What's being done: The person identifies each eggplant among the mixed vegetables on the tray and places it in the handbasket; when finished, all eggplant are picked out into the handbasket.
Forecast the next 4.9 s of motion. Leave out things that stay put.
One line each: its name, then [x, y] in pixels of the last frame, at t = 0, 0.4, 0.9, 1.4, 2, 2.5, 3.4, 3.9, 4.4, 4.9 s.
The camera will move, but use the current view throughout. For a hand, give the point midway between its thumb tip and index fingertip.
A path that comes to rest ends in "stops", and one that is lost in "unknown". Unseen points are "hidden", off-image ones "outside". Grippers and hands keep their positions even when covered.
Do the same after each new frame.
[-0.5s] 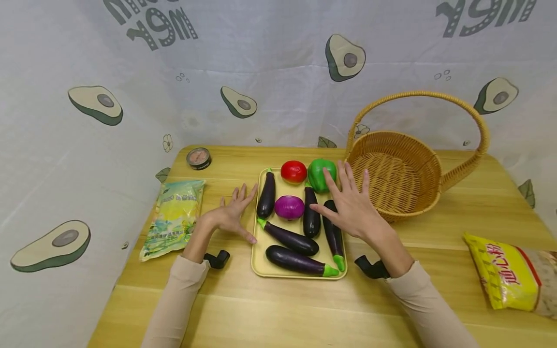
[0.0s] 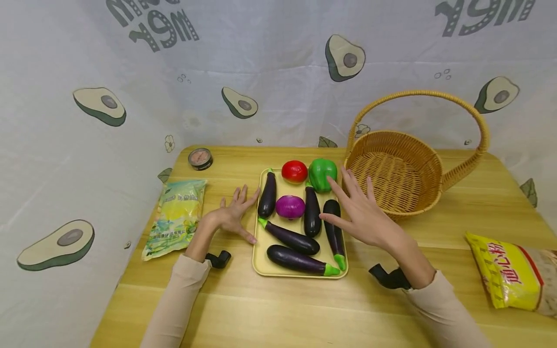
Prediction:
dark purple eggplant: [334, 233] [334, 233] [334, 233] [331, 230] [330, 230] [334, 227] [386, 200] [393, 172] [398, 163] [393, 162]
right hand: [335, 196] [343, 211] [343, 216] [336, 215] [338, 214] [341, 212] [391, 191] [397, 165] [402, 157] [400, 156]

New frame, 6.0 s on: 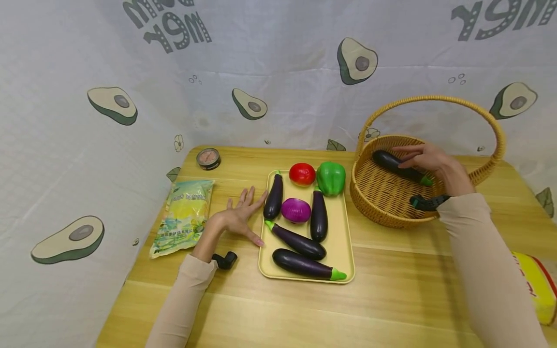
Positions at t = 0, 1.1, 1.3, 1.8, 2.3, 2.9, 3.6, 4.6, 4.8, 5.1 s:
right hand: [409, 157] [353, 197] [341, 209] [331, 223] [329, 228] [331, 231] [329, 227] [323, 226] [325, 223] [332, 215]

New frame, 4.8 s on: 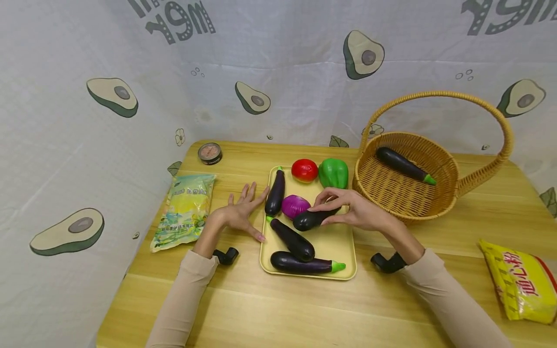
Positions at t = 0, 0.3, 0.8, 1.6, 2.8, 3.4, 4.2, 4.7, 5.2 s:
dark purple eggplant: [318, 217] [325, 209] [338, 195] [386, 163] [399, 167] [397, 171] [394, 162] stops
right hand: [328, 220] [335, 212] [350, 196] [395, 161] [400, 159] [398, 163] [385, 152] [342, 205] [326, 232]

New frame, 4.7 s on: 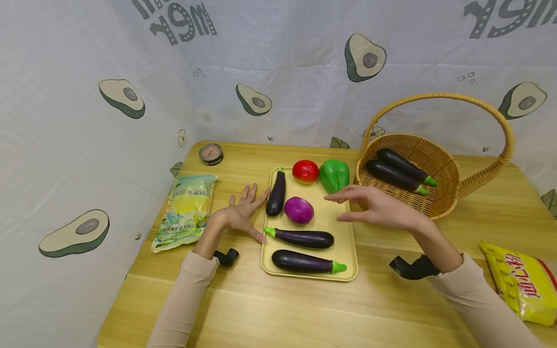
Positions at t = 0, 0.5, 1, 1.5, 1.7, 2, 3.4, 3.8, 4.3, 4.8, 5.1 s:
dark purple eggplant: [300, 238] [300, 238] [301, 238] [301, 240] [308, 237] [320, 229] [404, 178] [401, 178] [397, 182] stops
right hand: [343, 211] [326, 237] [322, 242] [322, 242] [331, 240] [344, 232] [430, 176] [423, 176] [420, 181] [421, 188] [422, 187]

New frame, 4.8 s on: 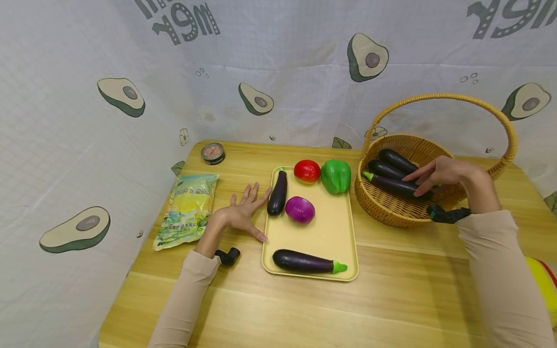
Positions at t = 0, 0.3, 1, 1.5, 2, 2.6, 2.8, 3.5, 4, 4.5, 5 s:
dark purple eggplant: [308, 262] [308, 262] [308, 262] [308, 262] [308, 262] [307, 264] [307, 265] [341, 237] [376, 198] [405, 179] [406, 188]
right hand: [423, 189] [423, 188] [395, 182] [339, 232] [311, 261] [307, 267] [306, 266] [343, 239] [386, 198] [413, 173] [404, 181]

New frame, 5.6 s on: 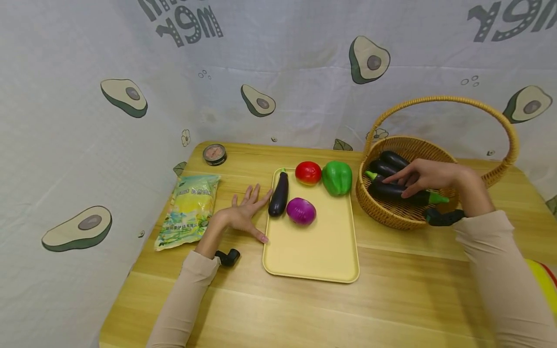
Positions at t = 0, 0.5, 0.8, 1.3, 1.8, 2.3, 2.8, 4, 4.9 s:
right hand: [403, 189] [403, 193] [404, 192] [398, 184] [353, 176] [298, 190] [286, 205] [285, 212] [287, 212]

